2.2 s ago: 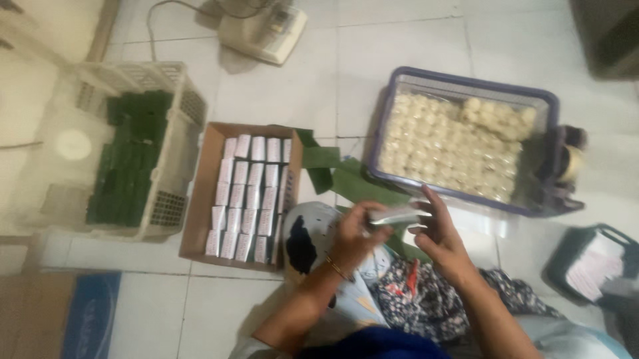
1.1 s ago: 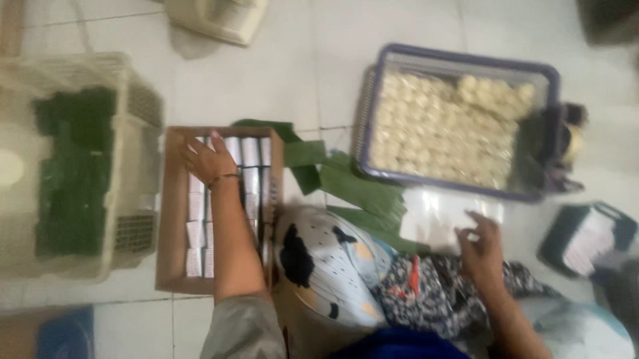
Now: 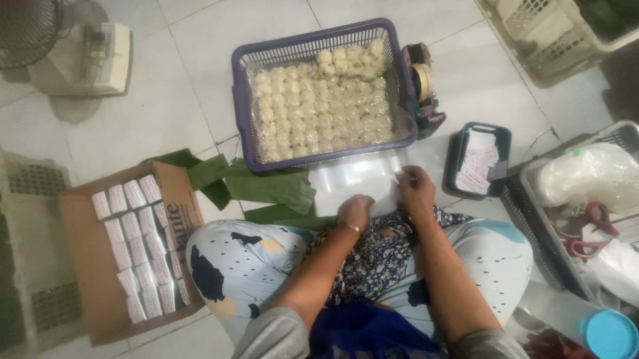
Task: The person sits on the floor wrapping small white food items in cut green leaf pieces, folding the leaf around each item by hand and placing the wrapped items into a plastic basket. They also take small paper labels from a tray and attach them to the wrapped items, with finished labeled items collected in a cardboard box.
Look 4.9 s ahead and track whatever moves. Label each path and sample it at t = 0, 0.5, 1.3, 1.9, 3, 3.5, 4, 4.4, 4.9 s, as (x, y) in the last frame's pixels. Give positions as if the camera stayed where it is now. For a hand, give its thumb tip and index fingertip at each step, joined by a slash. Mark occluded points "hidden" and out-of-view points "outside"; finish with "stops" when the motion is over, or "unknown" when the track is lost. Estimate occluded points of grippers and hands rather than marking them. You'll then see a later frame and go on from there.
thin translucent plastic sheet: (367, 196) (366, 195) (361, 202) (281, 19) (327, 76) (335, 130) (343, 192) (320, 173) (306, 178)
small white food piece: hidden hidden hidden hidden hidden (336, 138) (342, 175) (323, 183) (307, 187)
left hand: (369, 201)/(373, 201) (372, 205)/(370, 206) (355, 208)/(354, 210) (276, 56)/(282, 43) (332, 105)/(327, 97) (342, 144)/(325, 121) (322, 171)/(335, 151) (307, 176)/(303, 155) (319, 193)/(309, 174)
right hand: (402, 175)/(405, 170) (400, 176)/(403, 171) (374, 188)/(368, 193) (366, 205)/(365, 202) (358, 214)/(359, 211) (364, 183)/(365, 172) (342, 192)/(354, 159) (324, 208)/(317, 186) (323, 222)/(327, 179)

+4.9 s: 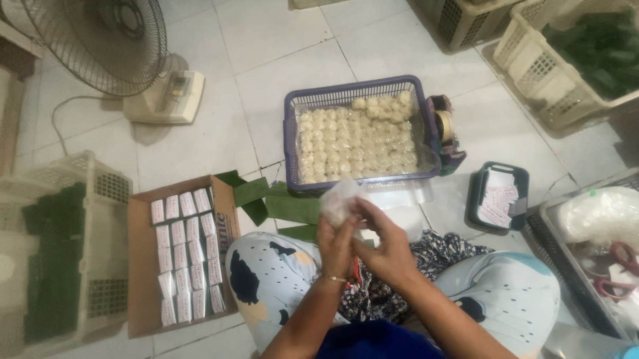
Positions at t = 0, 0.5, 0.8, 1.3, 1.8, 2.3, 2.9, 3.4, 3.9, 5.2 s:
thin translucent plastic sheet: (341, 201) (356, 213) (350, 228) (369, 235) (362, 224) hidden hidden hidden hidden hidden
small white food piece: (341, 209) (358, 220) (355, 231) (375, 237) (367, 224) hidden hidden hidden hidden hidden
green leaf wrapper: hidden hidden (292, 213) (292, 213) (326, 222) (361, 230) (360, 213) (357, 219) (393, 218) (357, 214)
clear glossy plastic wrapper: hidden hidden hidden hidden hidden hidden hidden (386, 199) (374, 212) (356, 214)
left hand: (351, 217)/(343, 200) (360, 221)/(363, 213) (360, 224)/(355, 219) (279, 215)/(257, 207) (318, 218)/(330, 212) (333, 210)/(360, 205) (366, 219)/(354, 197) (358, 225)/(342, 206) (356, 207)/(343, 202) (353, 214)/(347, 195)
right hand: (355, 240)/(361, 202) (365, 235)/(380, 210) (361, 241)/(368, 232) (377, 239)/(370, 234) (373, 226)/(367, 218) (369, 225)/(366, 217) (369, 222)/(374, 202) (366, 230)/(372, 217) (392, 216)/(395, 209) (369, 217)/(370, 206)

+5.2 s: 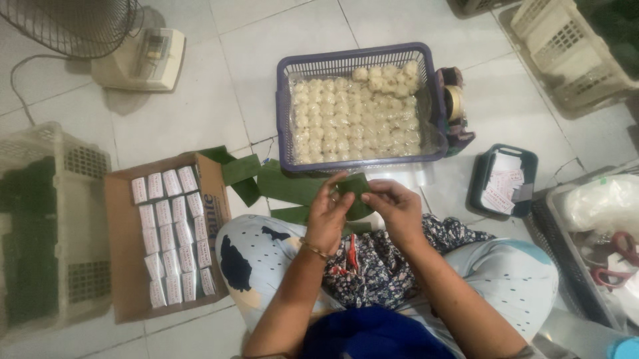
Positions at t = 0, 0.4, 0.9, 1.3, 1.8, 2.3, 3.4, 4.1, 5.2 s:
green leaf wrapper: (354, 195) (352, 195) (334, 210) (346, 209) (345, 213) (344, 208) (347, 211) (366, 214) (375, 200)
clear glossy plastic wrapper: (353, 195) (352, 195) (337, 209) (349, 209) (349, 213) (347, 208) (348, 210) (370, 212) (376, 200)
small printed paper label: hidden hidden hidden hidden hidden (507, 176) (349, 200) hidden (376, 193)
left hand: (351, 195)/(345, 174) (358, 193)/(348, 181) (342, 204)/(336, 190) (355, 205)/(350, 189) (353, 208)/(351, 191) (355, 204)/(348, 187) (348, 203)/(340, 182) (355, 200)/(356, 202) (376, 216)/(370, 212)
right hand: (367, 198)/(368, 186) (367, 200)/(367, 192) (490, 192)/(493, 194) (487, 199)/(490, 203) (488, 196)/(489, 200) (502, 179)/(508, 176) (351, 229)/(357, 195) (463, 138)/(460, 140) (390, 206)/(394, 186)

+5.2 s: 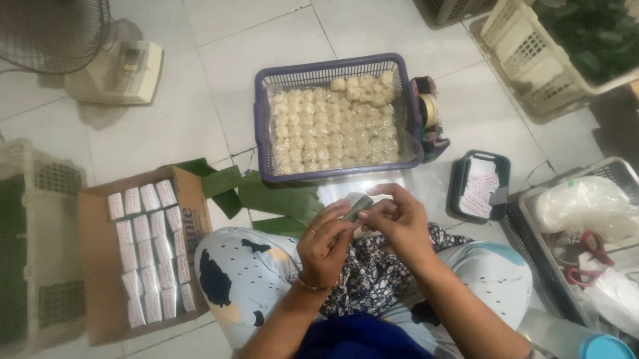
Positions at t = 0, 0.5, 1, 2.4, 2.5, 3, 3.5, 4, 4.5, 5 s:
green leaf wrapper: (354, 208) (337, 230) (209, 215) hidden hidden hidden hidden hidden hidden hidden
clear glossy plastic wrapper: (354, 208) (337, 230) (209, 215) hidden hidden hidden hidden hidden hidden hidden
small printed paper label: (354, 201) (341, 224) (209, 211) hidden hidden hidden hidden hidden hidden hidden
thin translucent plastic sheet: hidden hidden hidden (374, 213) (370, 211) (363, 221) (237, 98) (335, 100) (324, 115) (331, 192)
small white food piece: (337, 85) (337, 85) (337, 85) (337, 85) (337, 85) (337, 85) (337, 85) (332, 102) (326, 117) (351, 191)
left hand: (355, 224)/(349, 221) (335, 244)/(326, 230) (221, 221)/(210, 221) (385, 238)/(379, 231) (377, 228)/(370, 226) (357, 227)/(352, 220) (267, 106)/(254, 86) (339, 113)/(340, 105) (334, 133)/(335, 129) (334, 196)/(337, 191)
right hand: (368, 214)/(371, 194) (347, 234)/(339, 216) (302, 221)/(299, 182) (404, 198)/(408, 192) (402, 198)/(406, 192) (380, 207)/(378, 203) (378, 215)/(373, 213) (366, 230)/(363, 223) (363, 228)/(361, 221) (349, 203)/(357, 181)

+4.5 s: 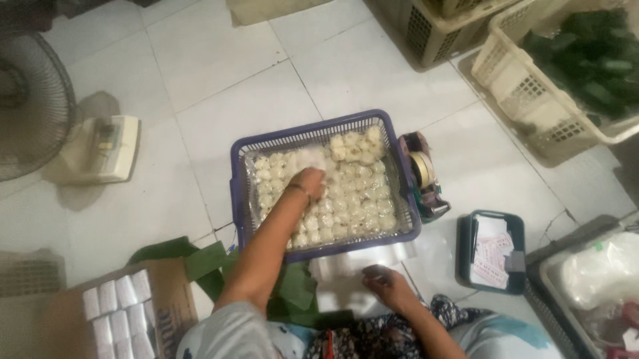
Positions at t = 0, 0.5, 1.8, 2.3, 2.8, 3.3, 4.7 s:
thin translucent plastic sheet: (313, 162) (325, 254) (331, 264) (351, 267) (349, 271) (362, 267) hidden
small white food piece: (315, 168) (345, 258) (332, 279) (353, 276) (355, 278) (366, 276) hidden
green leaf wrapper: hidden hidden hidden (242, 304) (242, 304) (211, 298) outside
left hand: (325, 182)/(326, 177) (328, 260)/(331, 254) (334, 269)/(325, 249) (272, 243)/(260, 234) (247, 248)/(234, 248) (237, 242)/(239, 244) (327, 293)/(315, 270)
right hand: (366, 281)/(364, 272) (344, 272)/(351, 244) (332, 297)/(339, 268) (364, 271)/(353, 263) (364, 283)/(358, 271) (375, 279)/(370, 269) (332, 329)/(328, 309)

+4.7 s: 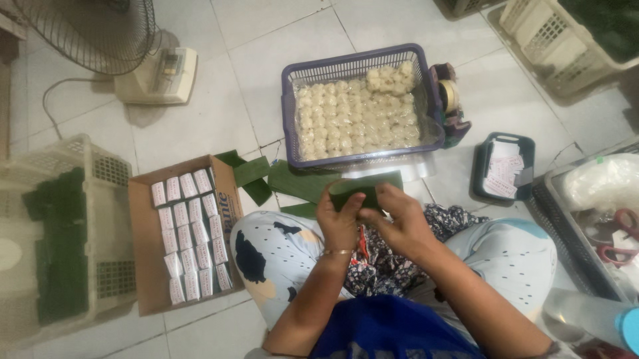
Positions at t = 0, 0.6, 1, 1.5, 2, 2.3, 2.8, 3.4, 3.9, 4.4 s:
green leaf wrapper: (363, 190) (380, 175) (376, 189) (405, 171) (405, 176) (361, 175) (355, 184) (369, 189) (397, 178) (369, 190)
clear glossy plastic wrapper: hidden hidden (385, 179) (379, 185) (376, 185) (355, 192) (357, 193) (345, 212) (354, 209) (355, 207)
small printed paper label: hidden hidden hidden hidden hidden hidden hidden hidden (495, 191) (446, 173)
left hand: (361, 194)/(350, 179) (364, 204)/(360, 176) (366, 215)/(350, 201) (360, 193)/(347, 188) (339, 191)/(337, 192) (334, 193)/(339, 192) (361, 194)/(353, 182) (352, 211)/(346, 197) (357, 208)/(350, 193) (361, 204)/(353, 188)
right hand: (366, 214)/(363, 200) (374, 206)/(377, 186) (374, 218)/(380, 204) (394, 192)/(402, 180) (396, 190)/(403, 181) (370, 199)/(375, 188) (374, 192)/(370, 188) (486, 184)/(494, 188) (488, 195)/(496, 190) (455, 170)/(452, 168)

